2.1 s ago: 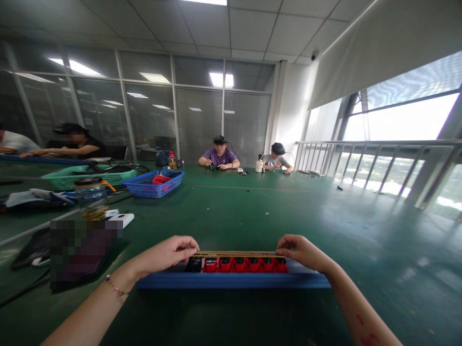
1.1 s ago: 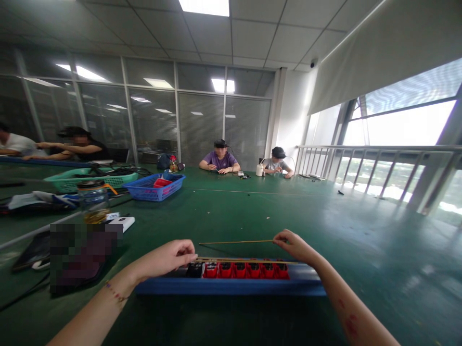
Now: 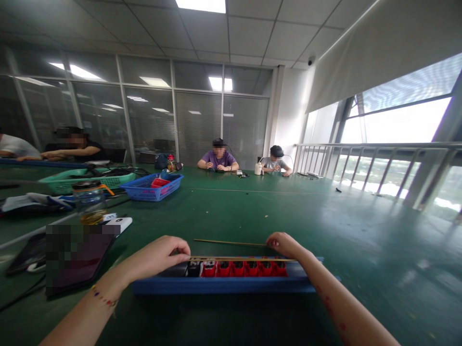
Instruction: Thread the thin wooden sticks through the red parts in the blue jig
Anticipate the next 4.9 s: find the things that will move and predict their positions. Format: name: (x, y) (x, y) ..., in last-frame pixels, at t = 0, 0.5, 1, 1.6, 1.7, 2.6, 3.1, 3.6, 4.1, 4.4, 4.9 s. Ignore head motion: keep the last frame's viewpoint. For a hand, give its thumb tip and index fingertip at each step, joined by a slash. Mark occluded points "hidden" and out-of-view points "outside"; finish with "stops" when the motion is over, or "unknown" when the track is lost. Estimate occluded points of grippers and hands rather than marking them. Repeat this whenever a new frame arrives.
thin wooden stick: (231, 243) (232, 243) (232, 246) (232, 247) (233, 246) (229, 248) (236, 247) (234, 246) (235, 233) (239, 246) (236, 254)
thin wooden stick: (238, 258) (238, 244) (232, 242) (234, 243) (234, 243) (232, 243) (236, 245) (234, 246) (235, 233) (239, 246) (236, 255)
thin wooden stick: (237, 259) (237, 259) (237, 259) (237, 259) (237, 259) (235, 240) (236, 245) (235, 246) (235, 233) (239, 248) (236, 256)
left hand: (190, 256)/(189, 263) (188, 238)/(187, 241) (195, 246)/(195, 246) (204, 239)/(200, 243) (205, 240)/(200, 246) (192, 235)/(191, 238) (209, 247)/(208, 248) (196, 245)/(204, 246) (200, 236)/(202, 237) (205, 246)/(205, 249) (204, 249)/(201, 254)
right hand: (275, 246)/(267, 247) (275, 247)/(267, 247) (278, 248)/(265, 247) (272, 248)/(265, 248) (272, 248)/(265, 248) (273, 247)/(266, 246) (268, 250)/(263, 248) (272, 248)/(264, 248) (275, 236)/(268, 235) (280, 247)/(273, 243) (273, 249)/(278, 257)

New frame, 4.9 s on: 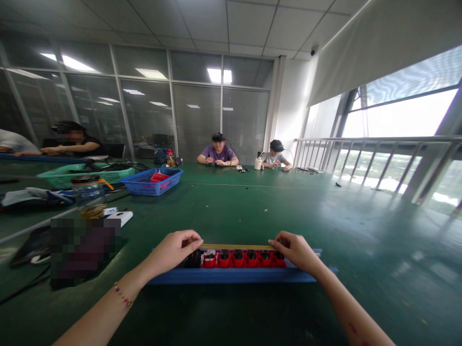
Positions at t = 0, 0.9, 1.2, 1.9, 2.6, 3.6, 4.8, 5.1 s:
thin wooden stick: (236, 246) (235, 249) (233, 249) (231, 242) (239, 236) (237, 236) (230, 238) (230, 238)
thin wooden stick: (236, 247) (235, 251) (233, 251) (227, 251) (227, 250) (237, 241) (229, 239) (230, 241)
thin wooden stick: (236, 248) (235, 253) (233, 254) (228, 254) (228, 254) (228, 254) (239, 242) (233, 242)
left hand: (203, 241)/(202, 246) (201, 247)/(201, 253) (197, 244)/(195, 251) (190, 235)/(193, 237) (201, 235)/(201, 236) (202, 234)/(200, 237) (186, 233)/(186, 237) (192, 234)/(191, 237)
right hand: (272, 241)/(277, 249) (272, 247)/(271, 250) (273, 248)/(271, 251) (273, 248)/(272, 250) (284, 251)/(285, 257) (278, 237)/(283, 244) (267, 240)/(269, 237) (268, 227)/(270, 236)

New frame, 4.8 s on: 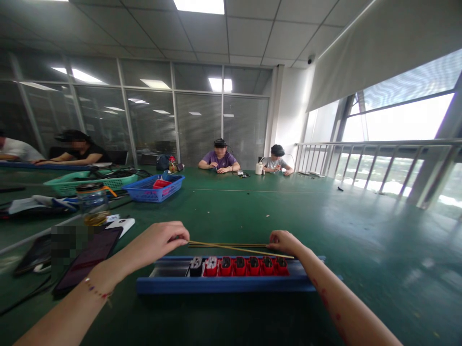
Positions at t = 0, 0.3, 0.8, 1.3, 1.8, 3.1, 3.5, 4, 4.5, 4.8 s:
thin wooden stick: (231, 244) (231, 244) (235, 244) (236, 246) (237, 238) (237, 254) (236, 257) (235, 257) (235, 248) (233, 229)
thin wooden stick: (231, 246) (232, 247) (235, 245) (236, 247) (237, 238) (237, 256) (236, 259) (235, 259) (229, 258) (228, 259)
thin wooden stick: (241, 249) (235, 248) (235, 246) (236, 247) (237, 238) (237, 258) (236, 261) (235, 262) (230, 262) (230, 262)
left hand: (188, 240)/(188, 244) (193, 241)/(193, 244) (197, 244)/(202, 242) (194, 246)/(200, 246) (199, 239)/(202, 241) (199, 255)/(198, 257) (199, 254)/(196, 259) (197, 255)/(193, 262) (193, 239)/(195, 240) (189, 222)/(189, 221)
right hand: (269, 247)/(271, 243) (270, 232)/(272, 242) (271, 247)/(270, 246) (275, 250)/(270, 248) (275, 241)/(274, 242) (275, 250)/(282, 257) (273, 248)/(281, 256) (274, 250)/(277, 259) (279, 252)/(277, 255) (281, 258)/(285, 258)

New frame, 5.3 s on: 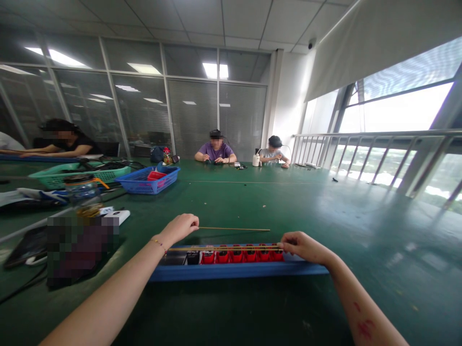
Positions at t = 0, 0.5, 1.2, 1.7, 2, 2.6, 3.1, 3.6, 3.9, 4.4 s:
thin wooden stick: (234, 229) (234, 231) (227, 231) (227, 231) (227, 231) (229, 232) (230, 233) (231, 230) (230, 223) (231, 241)
thin wooden stick: (225, 247) (235, 235) (231, 233) (228, 234) (226, 234) (229, 234) (230, 233) (231, 230) (231, 223) (232, 241)
thin wooden stick: (225, 250) (225, 250) (225, 250) (235, 249) (235, 235) (229, 234) (230, 233) (231, 230) (230, 223) (232, 242)
left hand: (198, 227)/(197, 230) (198, 232)/(199, 234) (197, 223)/(199, 222) (190, 250)/(189, 254) (182, 230)/(181, 232) (198, 233)/(200, 231) (190, 232)/(197, 234) (193, 231)/(196, 233) (195, 228)/(199, 224) (194, 237)/(193, 240)
right hand: (281, 246)/(284, 252) (293, 221)/(291, 230) (269, 232)/(272, 233) (263, 234)/(262, 230) (264, 233)/(262, 233) (264, 235)/(261, 233) (269, 234)/(262, 233) (270, 233)/(265, 232) (272, 224)/(268, 223) (271, 236)/(272, 240)

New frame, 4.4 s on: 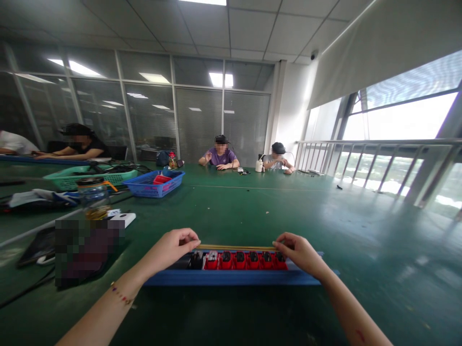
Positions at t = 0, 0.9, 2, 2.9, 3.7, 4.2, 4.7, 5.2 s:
thin wooden stick: (237, 247) (237, 249) (238, 252) (235, 244) (237, 235) (236, 238) (237, 238) (232, 239)
thin wooden stick: (237, 247) (236, 251) (237, 253) (235, 253) (228, 252) (243, 245) (242, 243) (232, 241)
left hand: (200, 242)/(198, 244) (201, 247)/(200, 250) (201, 250)/(200, 253) (197, 246)/(197, 250) (202, 237)/(202, 238) (199, 238)/(201, 239) (206, 235)/(201, 240) (205, 226)/(202, 232)
right hand: (276, 244)/(277, 247) (275, 249)/(278, 251) (276, 249)/(275, 252) (278, 244)/(278, 245) (281, 252)/(286, 257) (295, 228)/(299, 242) (284, 241)/(292, 248) (265, 241)/(267, 239)

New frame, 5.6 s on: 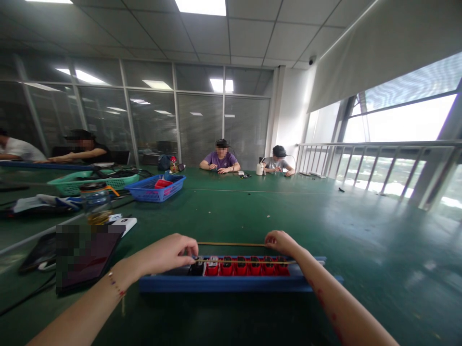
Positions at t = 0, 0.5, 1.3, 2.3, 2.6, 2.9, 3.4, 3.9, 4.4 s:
thin wooden stick: (232, 244) (232, 244) (235, 244) (238, 238) (240, 248) (240, 256) (239, 257) (236, 257) (238, 232)
thin wooden stick: (232, 245) (231, 244) (235, 244) (238, 239) (240, 250) (239, 258) (239, 259) (237, 260) (232, 260)
thin wooden stick: (241, 262) (239, 240) (235, 244) (238, 240) (240, 252) (239, 260) (239, 262) (237, 262) (234, 262)
left hand: (195, 259)/(196, 258) (191, 233)/(190, 236) (198, 241)/(203, 243) (203, 243)/(205, 239) (203, 243)/(203, 248) (203, 253)/(201, 256) (204, 255)/(203, 259) (196, 253)/(194, 259) (195, 227)/(195, 228)
right hand: (268, 245)/(266, 245) (269, 233)/(267, 238) (273, 247)/(266, 246) (279, 242)/(275, 238) (279, 247)/(279, 249) (280, 259)/(281, 257) (279, 260)/(280, 257) (280, 261)/(280, 257) (284, 250)/(280, 245)

